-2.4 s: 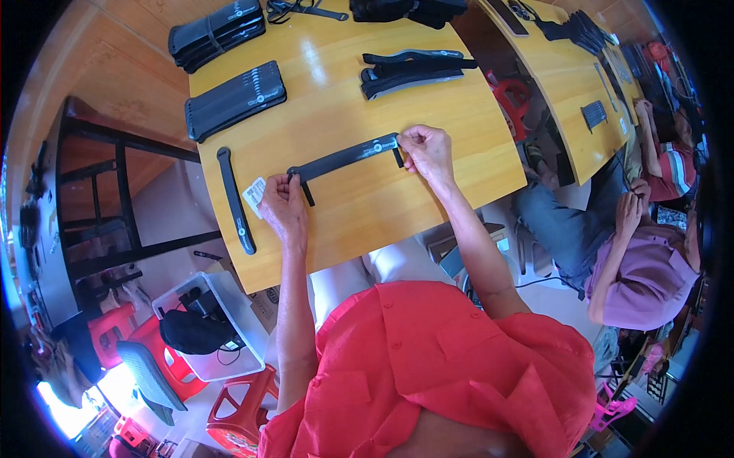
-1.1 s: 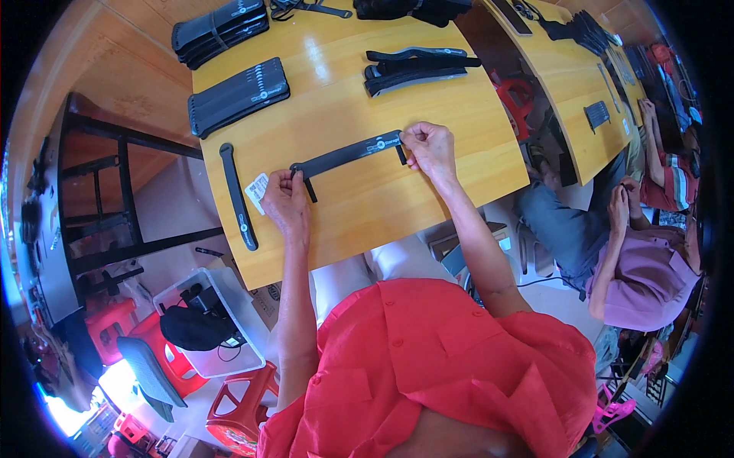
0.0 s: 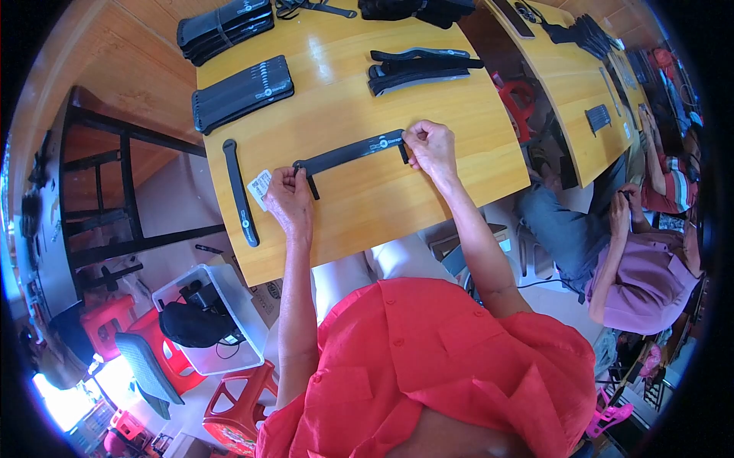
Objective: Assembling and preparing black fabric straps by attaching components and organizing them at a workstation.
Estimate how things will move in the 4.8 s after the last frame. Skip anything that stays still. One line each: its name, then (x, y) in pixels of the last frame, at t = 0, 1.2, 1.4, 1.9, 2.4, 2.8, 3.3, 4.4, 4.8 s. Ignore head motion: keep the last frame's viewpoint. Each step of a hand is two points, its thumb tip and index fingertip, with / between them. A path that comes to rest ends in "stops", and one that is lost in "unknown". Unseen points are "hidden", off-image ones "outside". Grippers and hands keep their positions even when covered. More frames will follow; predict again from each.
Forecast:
left hand: (302, 170)/(297, 175) (301, 170)/(293, 173) (302, 170)/(293, 171) (301, 170)/(292, 172) (302, 167)/(292, 170) (290, 168)/(283, 167) (340, 194)/(309, 161) (380, 184)/(356, 147) (381, 180)/(358, 146)
right hand: (405, 132)/(407, 140) (405, 133)/(406, 140) (405, 133)/(408, 138) (415, 128)/(417, 128) (391, 154)/(391, 135) (387, 155)/(390, 134) (386, 156)/(388, 135) (382, 174)/(383, 144) (384, 174)/(376, 145)

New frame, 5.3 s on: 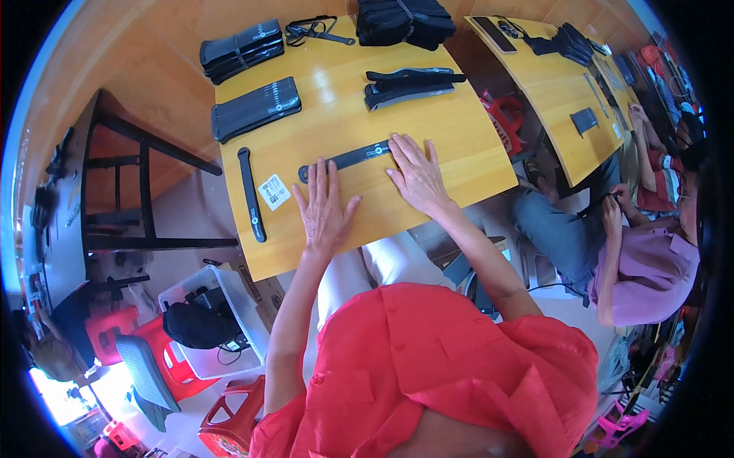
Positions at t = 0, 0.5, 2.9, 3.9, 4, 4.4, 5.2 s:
black strap with white logo: (250, 195) (250, 195) (285, 250) (275, 249) (274, 249) (272, 246) (269, 240)
right hand: (389, 171)/(392, 143) (376, 177)/(377, 146) (342, 281)/(332, 277) (346, 267)/(336, 265) (347, 268)/(335, 265) (343, 258)/(338, 258) (345, 269)/(332, 259)

